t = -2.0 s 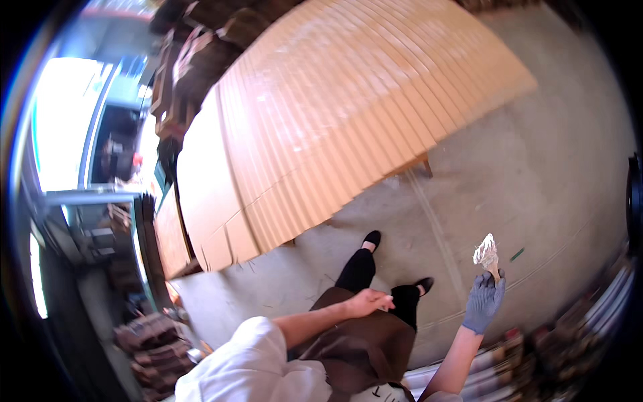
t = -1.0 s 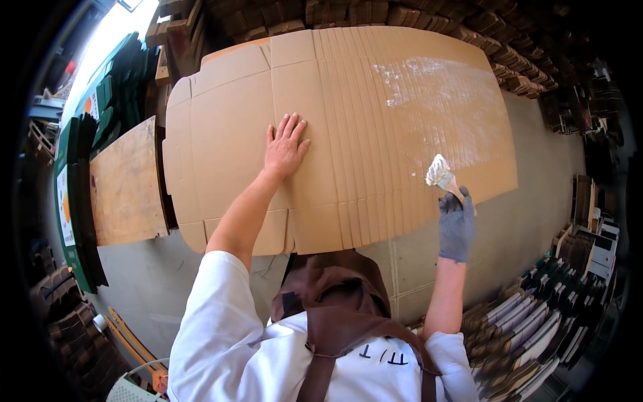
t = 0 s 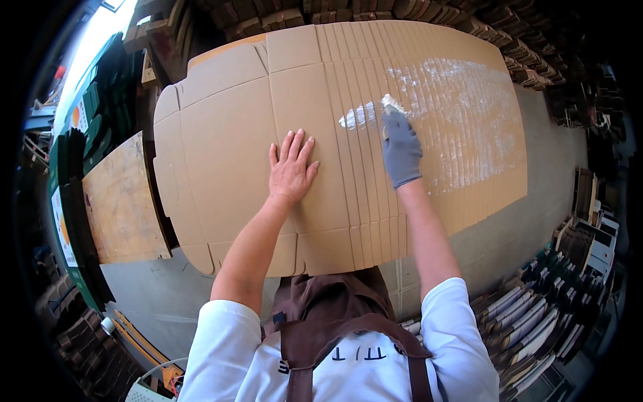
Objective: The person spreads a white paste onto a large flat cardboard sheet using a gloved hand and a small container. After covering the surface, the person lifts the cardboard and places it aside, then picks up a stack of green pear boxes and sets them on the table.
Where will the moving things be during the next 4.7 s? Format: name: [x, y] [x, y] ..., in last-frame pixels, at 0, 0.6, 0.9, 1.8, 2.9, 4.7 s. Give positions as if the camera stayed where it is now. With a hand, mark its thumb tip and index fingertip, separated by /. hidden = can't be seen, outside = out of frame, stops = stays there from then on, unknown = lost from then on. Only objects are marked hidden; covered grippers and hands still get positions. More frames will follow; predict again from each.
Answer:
wooden-handled paste brush: [391, 111] [384, 72] [351, 163] [385, 187] [445, 206] [406, 87]
right hand: [379, 131]/[376, 117] [382, 93]/[378, 81] [364, 179]/[358, 167] [394, 204]/[394, 194] [430, 221]/[430, 215] [410, 103]/[406, 96]

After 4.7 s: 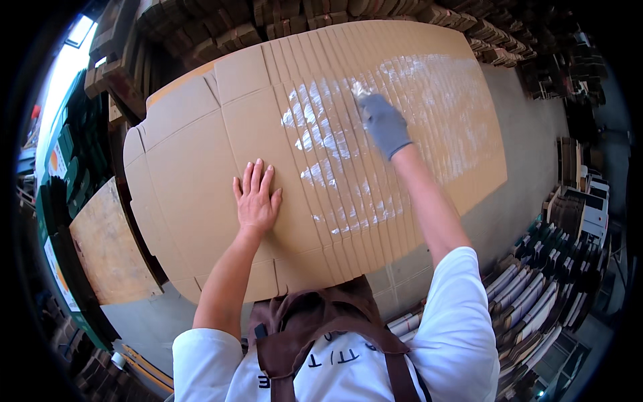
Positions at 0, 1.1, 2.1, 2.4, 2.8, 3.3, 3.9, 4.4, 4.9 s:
wooden-handled paste brush: [361, 94] [318, 119] [282, 98] [284, 93] [285, 93] [292, 104] [306, 142] [297, 122] [298, 139]
right hand: [366, 110]/[362, 104] [319, 114]/[322, 117] [285, 87]/[289, 93] [285, 80]/[290, 83] [284, 79]/[288, 83] [290, 96]/[295, 101] [310, 138]/[312, 139] [297, 117]/[300, 118] [299, 138]/[302, 138]

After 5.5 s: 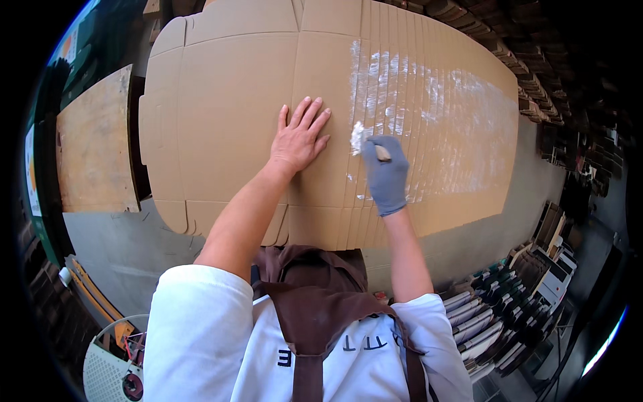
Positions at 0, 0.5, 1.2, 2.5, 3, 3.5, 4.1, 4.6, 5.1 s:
wooden-handled paste brush: [368, 143] [404, 120] [364, 114] [391, 150] [367, 145] [359, 151] [366, 175] [362, 191] [348, 203]
right hand: [377, 143]/[379, 142] [404, 119]/[405, 119] [368, 110]/[371, 111] [407, 156]/[403, 152] [380, 150]/[377, 143] [370, 157]/[369, 151] [370, 184]/[370, 175] [364, 200]/[365, 192] [353, 215]/[355, 206]

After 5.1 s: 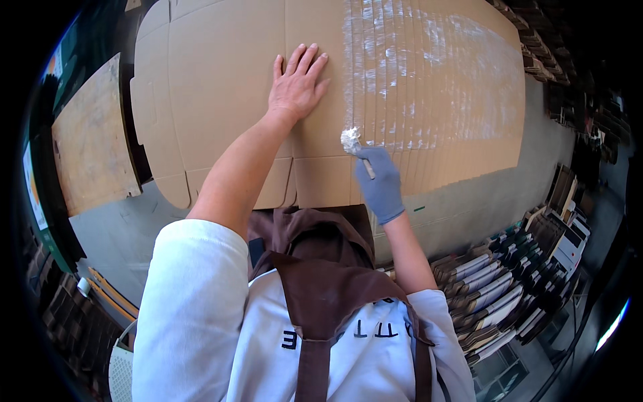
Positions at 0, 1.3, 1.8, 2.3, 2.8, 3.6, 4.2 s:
wooden-handled paste brush: [357, 150] [374, 106] [381, 97] [368, 66] [413, 50] [409, 114] [373, 156]
right hand: [364, 162]/[365, 152] [373, 112]/[377, 105] [387, 115]/[388, 106] [369, 87]/[362, 75] [403, 67]/[402, 55] [414, 135]/[413, 118] [385, 171]/[383, 160]

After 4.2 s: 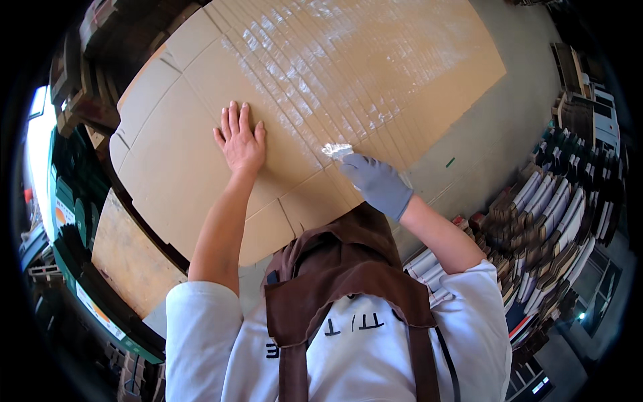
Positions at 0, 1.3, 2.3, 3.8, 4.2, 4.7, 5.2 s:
wooden-handled paste brush: [343, 157] [404, 53] [381, 43] [336, 109] [320, 158] [359, 132] [342, 157]
right hand: [362, 164]/[354, 155] [404, 69]/[398, 59] [386, 55]/[384, 55] [341, 133]/[335, 120] [344, 163]/[336, 155] [361, 155]/[353, 146] [360, 167]/[354, 155]

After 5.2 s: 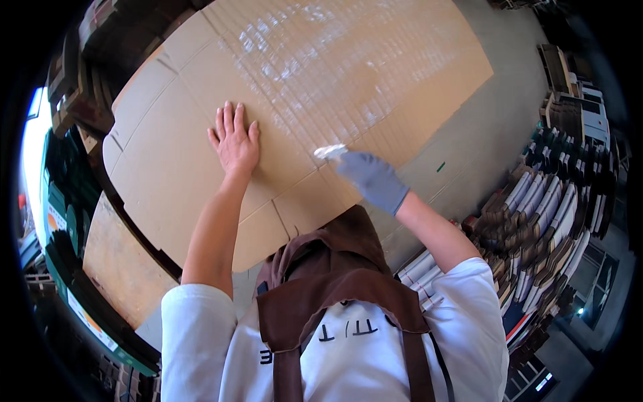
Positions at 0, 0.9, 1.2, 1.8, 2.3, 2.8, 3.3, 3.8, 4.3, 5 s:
wooden-handled paste brush: [337, 157] [374, 69] [366, 132] [406, 84] [379, 24] [372, 7] [449, 172] [365, 147] [340, 114] [337, 114]
right hand: [355, 166]/[348, 155] [386, 79]/[383, 71] [385, 129]/[378, 121] [423, 89]/[420, 85] [383, 38]/[379, 30] [383, 23]/[382, 12] [448, 177]/[451, 175] [361, 156]/[362, 151] [336, 125]/[335, 122] [332, 125]/[331, 122]

